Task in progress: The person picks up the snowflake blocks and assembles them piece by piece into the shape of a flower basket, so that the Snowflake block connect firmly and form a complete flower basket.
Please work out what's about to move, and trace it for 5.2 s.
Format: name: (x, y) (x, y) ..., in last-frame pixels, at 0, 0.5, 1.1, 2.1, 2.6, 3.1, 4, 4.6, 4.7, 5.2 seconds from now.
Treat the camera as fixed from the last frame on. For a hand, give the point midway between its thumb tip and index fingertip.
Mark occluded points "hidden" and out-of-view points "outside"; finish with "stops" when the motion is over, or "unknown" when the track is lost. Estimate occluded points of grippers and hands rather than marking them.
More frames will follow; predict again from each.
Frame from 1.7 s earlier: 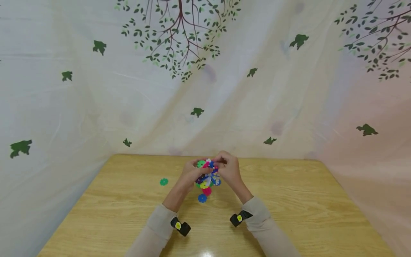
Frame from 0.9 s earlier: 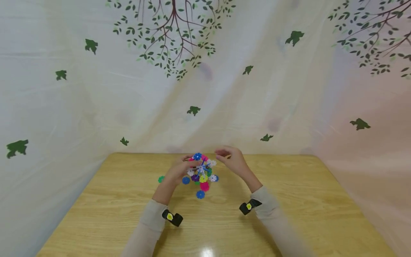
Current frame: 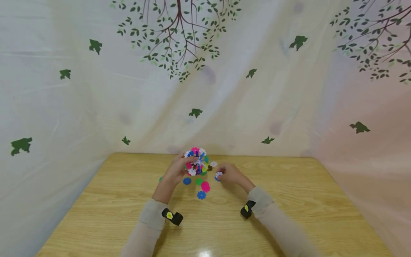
multicolored snowflake block basket: (196, 161) (202, 166) (205, 170) (205, 168) (206, 169) (199, 163) (198, 163) (203, 167) stops
white snowflake block: (219, 175) (217, 154) (210, 158) (207, 158) (206, 159) (199, 152) (196, 153) (202, 156) stops
blue snowflake block: (218, 178) (218, 178) (218, 178) (218, 178) (218, 178) (218, 178) (223, 182) (217, 157) (214, 157) (211, 157)
left hand: (198, 156) (203, 160) (207, 163) (209, 162) (209, 162) (200, 155) (198, 156) (205, 162) stops
right hand: (218, 177) (216, 151) (210, 154) (209, 157) (211, 155) (219, 169) (222, 180) (214, 157) (212, 155) (210, 154)

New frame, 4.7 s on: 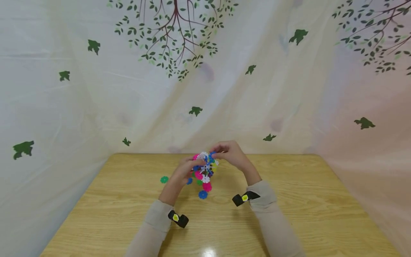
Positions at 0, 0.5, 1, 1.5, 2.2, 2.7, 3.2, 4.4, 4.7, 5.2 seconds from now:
multicolored snowflake block basket: (204, 167) (206, 168) (205, 169) (204, 168) (202, 167) (196, 163) (196, 163) (201, 166) stops
white snowflake block: (204, 155) (204, 157) (204, 157) (203, 156) (196, 156) (189, 153) (189, 152) (195, 156) stops
blue snowflake block: (212, 156) (209, 156) (207, 158) (206, 158) (200, 158) (194, 154) (193, 153) (200, 154) stops
pink snowflake block: (207, 186) (207, 186) (207, 186) (207, 186) (207, 186) (207, 186) (208, 186) (211, 151) (209, 153) (208, 154)
left hand: (206, 161) (208, 161) (208, 161) (207, 160) (204, 161) (197, 157) (196, 156) (203, 159) stops
right hand: (212, 154) (210, 153) (210, 155) (209, 155) (206, 155) (212, 183) (209, 186) (212, 148) (210, 151) (210, 153)

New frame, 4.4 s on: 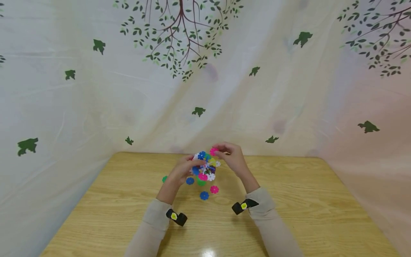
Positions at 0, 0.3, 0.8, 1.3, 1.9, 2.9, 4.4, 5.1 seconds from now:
pink snowflake block: (214, 152) (212, 154) (211, 154) (211, 156) (210, 155) (200, 153) stops
pink snowflake block: (215, 189) (215, 189) (215, 189) (215, 189) (215, 189) (215, 189) (218, 153) (210, 153)
right hand: (214, 149) (212, 152) (213, 153) (212, 155) (212, 154) (217, 183) (218, 151) (211, 150)

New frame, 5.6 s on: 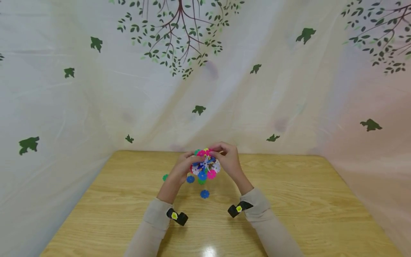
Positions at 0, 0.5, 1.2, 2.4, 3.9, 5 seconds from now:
multicolored snowflake block basket: (205, 165) (208, 165) (200, 164) (199, 160) (205, 165) (205, 164)
pink snowflake block: (202, 153) (204, 154) (195, 155) (190, 152) (197, 156) (197, 155)
pink snowflake block: (208, 153) (209, 154) (200, 153) (194, 149) (204, 154) (203, 152)
blue snowflake block: (205, 193) (205, 193) (205, 193) (216, 190) (210, 154) (210, 153)
left hand: (205, 155) (208, 157) (200, 156) (195, 154) (204, 155) (203, 155)
right hand: (211, 151) (213, 152) (212, 157) (217, 188) (213, 152) (215, 150)

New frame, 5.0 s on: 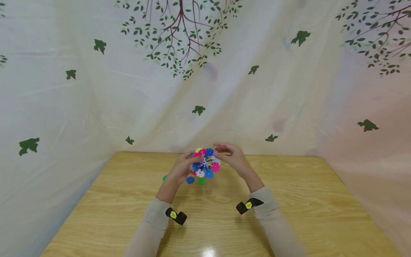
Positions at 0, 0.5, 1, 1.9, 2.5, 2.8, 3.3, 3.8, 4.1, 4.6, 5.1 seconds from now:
multicolored snowflake block basket: (205, 163) (210, 158) (228, 159) (246, 169) stops
pink snowflake block: (203, 151) (205, 146) (222, 149) (240, 159) stops
blue snowflake block: (209, 152) (212, 146) (229, 147) (247, 158) stops
left hand: (203, 154) (203, 151) (218, 152) (238, 161) (238, 162) (238, 162) (237, 163) (213, 154) (194, 159) (193, 178) (193, 180)
right hand: (214, 150) (224, 156) (241, 155) (257, 166) (257, 166) (257, 166) (259, 165) (245, 156) (218, 166) (204, 180) (203, 182)

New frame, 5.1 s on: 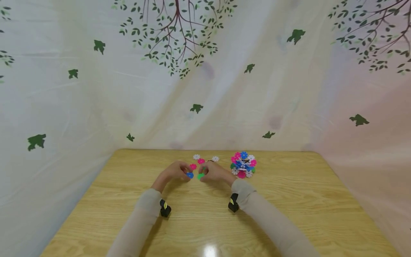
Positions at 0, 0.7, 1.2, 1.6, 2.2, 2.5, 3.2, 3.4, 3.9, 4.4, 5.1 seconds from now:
blue snowflake block: (190, 175) (192, 177) (198, 163) (201, 160) (202, 158) (196, 155) (191, 152) (192, 153) stops
light green snowflake block: (201, 176) (205, 178) (208, 158) (206, 157) (206, 155) (202, 154) (196, 153) (197, 153) (198, 154) stops
emerald green snowflake block: (204, 167) (204, 167) (204, 167) (204, 167) (204, 167) (204, 167) (203, 168) (203, 172) (207, 166) (207, 152) (206, 152)
left hand: (192, 176) (195, 176) (199, 160) (202, 157) (205, 155) (198, 152) (192, 148) (194, 149) (195, 151) (195, 152) (200, 154)
right hand: (201, 177) (206, 178) (208, 157) (208, 154) (210, 153) (205, 153) (203, 170) (205, 172) (208, 164) (208, 149) (208, 149)

